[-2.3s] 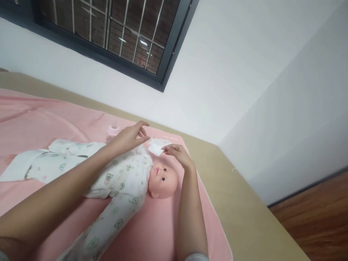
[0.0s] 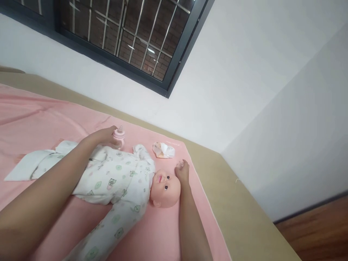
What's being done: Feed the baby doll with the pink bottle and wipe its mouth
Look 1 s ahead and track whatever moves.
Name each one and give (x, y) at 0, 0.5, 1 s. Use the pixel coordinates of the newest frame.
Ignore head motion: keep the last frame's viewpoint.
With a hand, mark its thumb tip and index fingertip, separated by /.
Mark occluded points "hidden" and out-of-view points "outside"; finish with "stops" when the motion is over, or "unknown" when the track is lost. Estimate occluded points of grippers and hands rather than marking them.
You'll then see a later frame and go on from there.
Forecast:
pink baby bottle: (119, 138) (117, 138) (126, 129)
left hand: (120, 144)/(120, 138) (117, 145)/(117, 132) (129, 134)/(126, 122)

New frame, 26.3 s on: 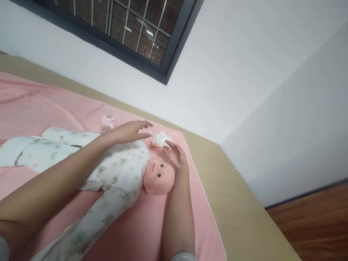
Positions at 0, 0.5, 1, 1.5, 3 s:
white tissue: (163, 138) (151, 142) (144, 160) (146, 162) (151, 155)
left hand: (152, 136)/(152, 127) (158, 145)/(157, 142) (150, 167)/(150, 166) (148, 170)/(149, 168) (152, 158)/(153, 160)
right hand: (175, 143)/(168, 142) (179, 148)/(162, 146) (171, 150)/(163, 144) (165, 152)/(159, 149) (164, 153)/(159, 150)

